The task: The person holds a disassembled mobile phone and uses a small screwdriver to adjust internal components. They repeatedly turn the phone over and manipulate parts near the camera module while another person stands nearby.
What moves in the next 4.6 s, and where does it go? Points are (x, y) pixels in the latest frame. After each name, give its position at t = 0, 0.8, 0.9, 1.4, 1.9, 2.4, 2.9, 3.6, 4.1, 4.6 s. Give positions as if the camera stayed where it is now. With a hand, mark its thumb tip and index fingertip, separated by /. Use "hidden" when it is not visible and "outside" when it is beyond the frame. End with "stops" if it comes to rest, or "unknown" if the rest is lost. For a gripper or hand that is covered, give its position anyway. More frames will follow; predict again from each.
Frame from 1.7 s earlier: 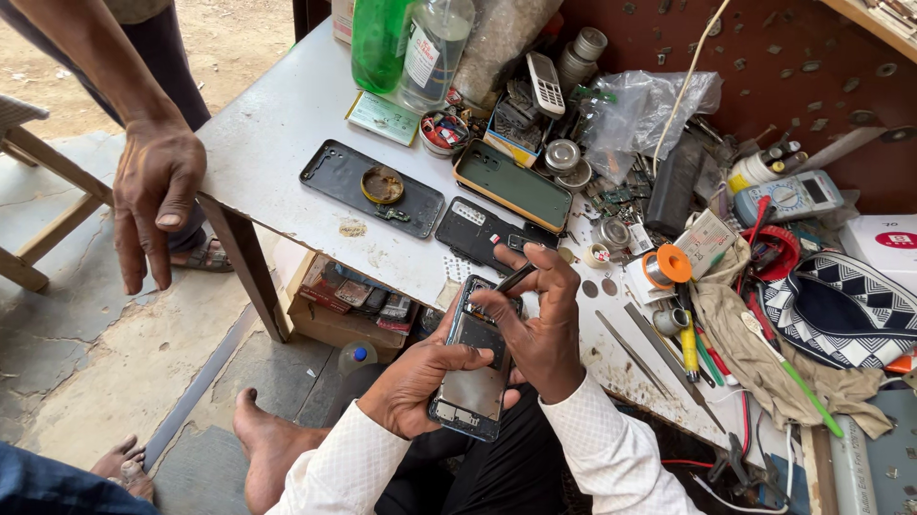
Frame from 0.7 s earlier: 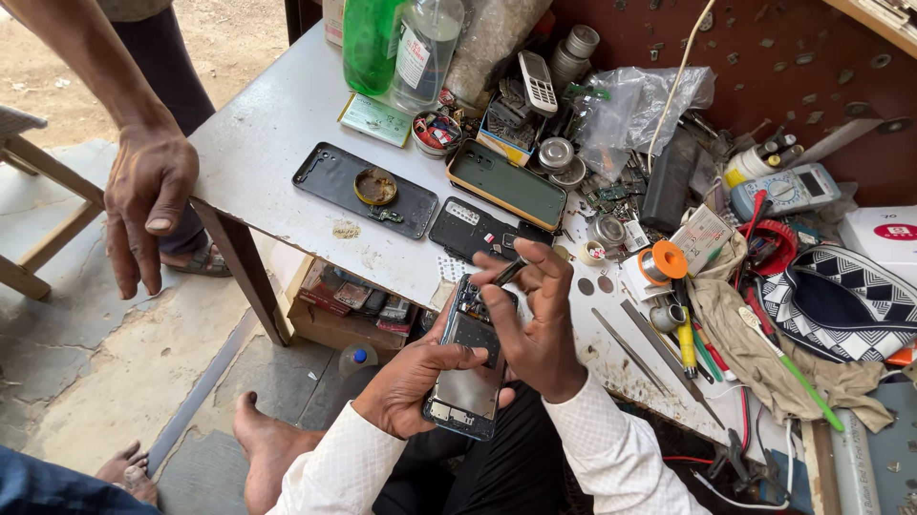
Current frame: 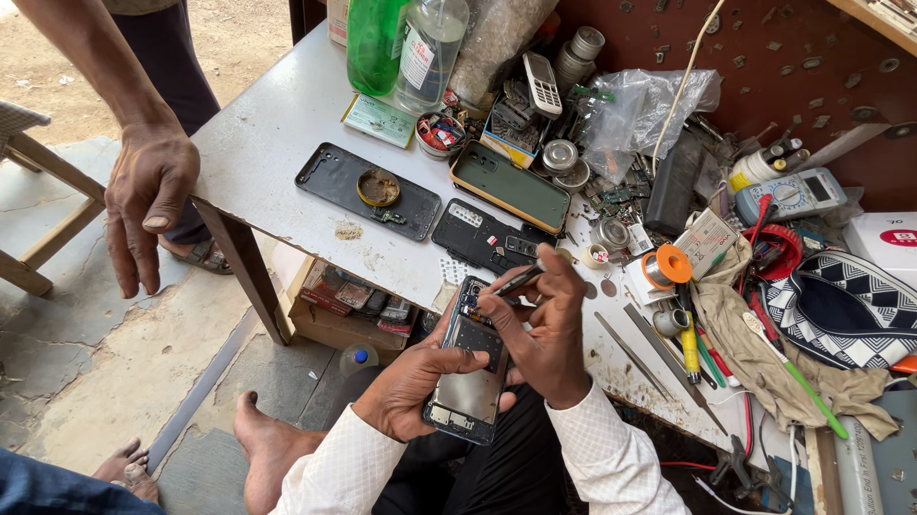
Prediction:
disassembled smartphone: (471, 360) (470, 359) (470, 359) (495, 273) (553, 267) (535, 262) (508, 237) (439, 282) (426, 311) (426, 313)
small black screwdriver: (514, 282) (563, 269) (564, 269) (579, 288) (577, 294) (576, 300) (574, 306) (633, 272) (590, 208) (566, 191)
left hand: (482, 359)/(480, 288) (480, 359)/(485, 291) (480, 358)/(485, 292) (505, 307)/(511, 205) (562, 299)/(625, 253) (562, 289)/(635, 249) (519, 261)/(511, 145) (450, 289)/(430, 216) (435, 312)/(390, 244) (431, 312)/(394, 247)
right hand: (488, 305)/(543, 247) (534, 283)/(604, 232) (529, 285)/(598, 234) (594, 272)/(577, 268) (573, 264)/(556, 251) (578, 268)/(570, 263) (584, 285)/(568, 295) (626, 283)/(609, 273) (573, 222)/(578, 212) (557, 210)/(561, 203)

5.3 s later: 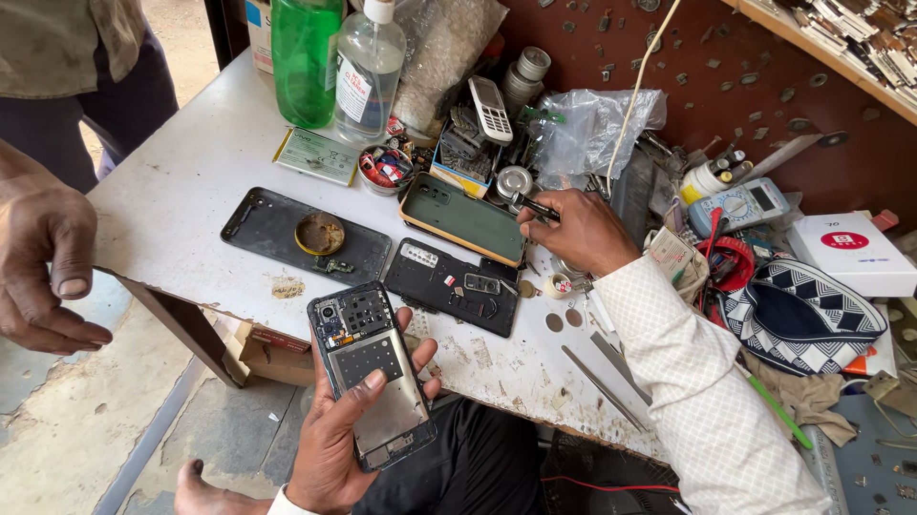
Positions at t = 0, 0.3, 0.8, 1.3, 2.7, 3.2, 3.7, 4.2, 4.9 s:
disassembled smartphone: (372, 376) (374, 377) (375, 373) (377, 366) (427, 398) (440, 402) stops
small black screwdriver: (539, 209) (536, 205) (520, 213) (540, 205) (505, 345) (509, 342) (504, 344) (522, 323) (513, 325)
left hand: (382, 381)/(329, 300) (385, 373)/(324, 297) (387, 373)/(339, 296) (380, 373)/(348, 296) (433, 413)/(392, 320) (454, 415)/(397, 323) (460, 409)/(404, 323) (454, 403)/(401, 327) (458, 403)/(398, 328)
right hand: (526, 230)/(526, 217) (527, 230)/(530, 222) (518, 240)/(525, 225) (524, 212)/(537, 208) (472, 357)/(469, 345) (475, 357)/(472, 346) (480, 356)/(480, 333) (495, 340)/(519, 304) (487, 342)/(545, 285)

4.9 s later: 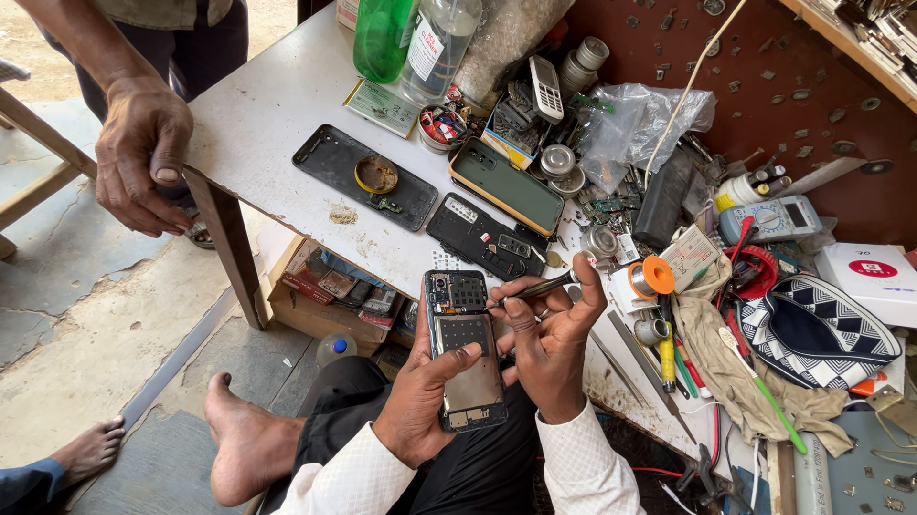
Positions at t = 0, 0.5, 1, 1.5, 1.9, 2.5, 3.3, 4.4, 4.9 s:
disassembled smartphone: (464, 351) (464, 349) (464, 352) (464, 350) (464, 351) (460, 346) (444, 338) stops
small black screwdriver: (539, 289) (527, 294) (525, 287) (528, 291) (521, 290) (523, 285) (641, 197) (603, 159) (578, 163)
left hand: (478, 350)/(430, 281) (475, 350)/(430, 279) (476, 353)/(433, 282) (475, 353)/(435, 283) (475, 351)/(436, 280) (472, 352)/(447, 280) (455, 343)/(431, 265) (444, 331)/(415, 262) (446, 339)/(417, 263)
right hand: (512, 302)/(575, 256) (495, 306)/(553, 266) (502, 305)/(551, 262) (493, 309)/(555, 264) (499, 305)/(548, 257) (496, 300)/(550, 251) (622, 203)/(620, 173) (581, 177)/(585, 163) (559, 173)/(587, 127)

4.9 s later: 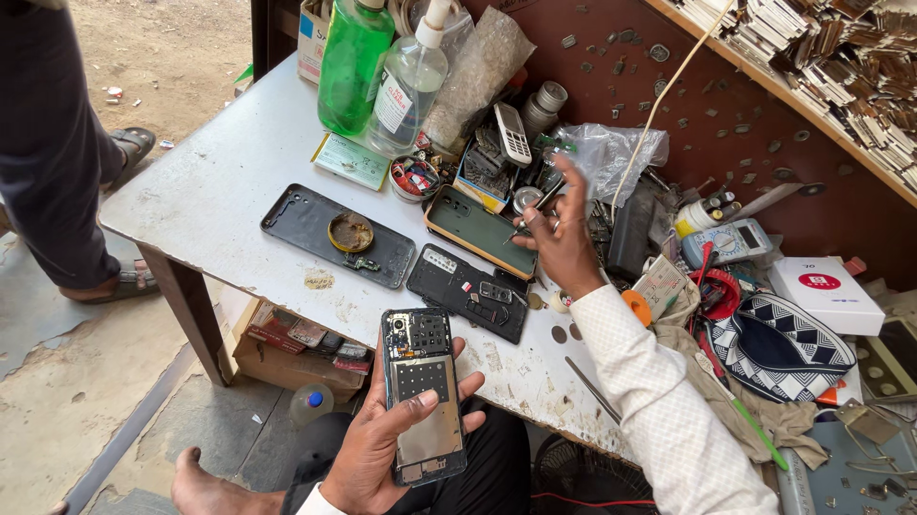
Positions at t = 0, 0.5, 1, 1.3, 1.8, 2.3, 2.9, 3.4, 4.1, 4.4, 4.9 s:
disassembled smartphone: (424, 396) (425, 397) (419, 394) (417, 398) (417, 393) (417, 387) (418, 386) (415, 387) (429, 375) stops
small black screwdriver: (545, 200) (532, 208) (521, 207) (515, 206) (571, 231) (520, 284) (492, 282) (508, 291) (458, 275) (451, 268) (448, 263)
left hand: (433, 397)/(395, 314) (433, 398)/(407, 318) (423, 405)/(410, 317) (415, 413)/(414, 319) (415, 404)/(429, 323) (419, 399)/(414, 310) (420, 397)/(415, 310) (415, 396)/(419, 311) (446, 385)/(408, 298) (451, 383)/(412, 296) (453, 385)/(412, 294)
right hand: (527, 211)/(550, 167) (503, 231)/(516, 186) (506, 244)/(508, 233) (505, 246)/(511, 238) (543, 247)/(548, 244) (493, 320)/(491, 310) (468, 316)/(463, 308) (483, 321)/(479, 315) (430, 318)/(431, 308) (427, 312)/(427, 303) (429, 313)/(427, 298)

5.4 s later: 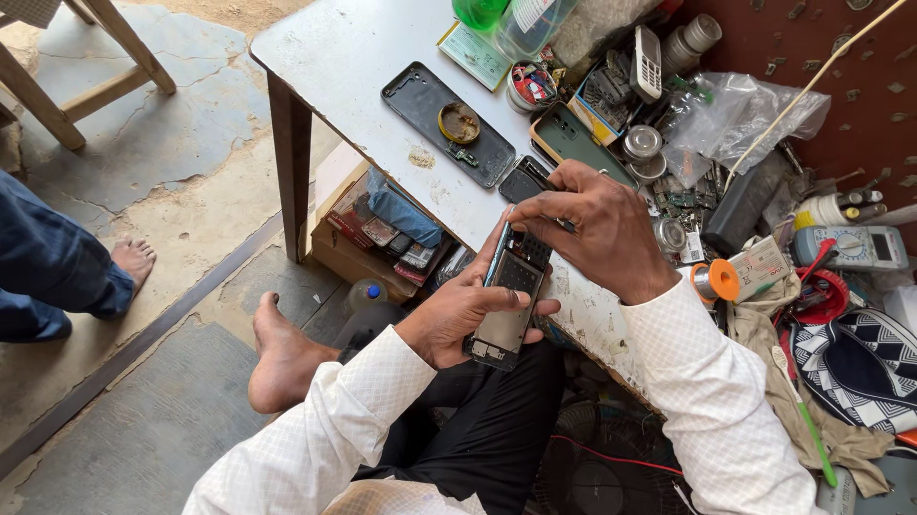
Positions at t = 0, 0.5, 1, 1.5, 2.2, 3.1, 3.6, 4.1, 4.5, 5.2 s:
disassembled smartphone: (510, 293) (512, 305) (524, 298) (531, 298) (536, 327) (527, 336) (529, 337) (529, 336) (524, 341) (527, 283)
small black screwdriver: (542, 180) (541, 189) (559, 181) (575, 177) (581, 192) (621, 259) (611, 257) (601, 254) (592, 246) (580, 233)
left hand: (523, 305)/(508, 213) (526, 308)/(521, 226) (539, 304)/(534, 215) (545, 306)/(535, 212) (548, 336)/(544, 244) (541, 340)/(548, 266) (541, 339)/(545, 266) (543, 339)/(547, 265) (542, 341)/(550, 268) (527, 292)/(547, 226)
right hand: (518, 229)/(516, 213) (521, 235)/(524, 223) (540, 223)/(541, 213) (542, 223)/(544, 215) (553, 253)/(560, 236) (582, 265)/(658, 230) (580, 264)/(649, 226) (572, 263)/(639, 223) (561, 256)/(618, 215) (546, 239)/(611, 203)

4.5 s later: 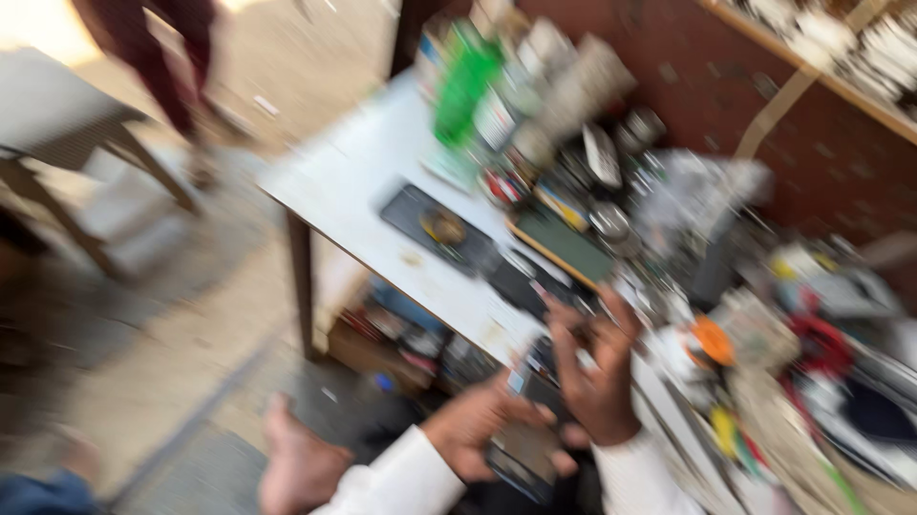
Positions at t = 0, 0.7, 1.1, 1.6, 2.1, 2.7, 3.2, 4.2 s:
disassembled smartphone: (530, 422) (526, 363) (526, 362) (531, 371) (523, 409) (527, 415) (526, 418) (521, 409)
small black screwdriver: (580, 321) (570, 308) (570, 303) (573, 310) (572, 318) (570, 328) (568, 328) (589, 339)
left hand: (546, 421)/(546, 345) (526, 373)/(538, 305) (526, 369)/(538, 303) (528, 375)/(543, 314) (540, 414)/(565, 350) (535, 419)/(541, 347) (535, 418)/(536, 346) (532, 413)/(537, 343)
right hand: (553, 334)/(597, 291) (540, 316)/(594, 277) (549, 314)/(592, 273) (543, 323)/(597, 282) (549, 323)/(591, 282) (549, 344)/(590, 295) (544, 343)/(589, 294) (564, 351)/(623, 307)

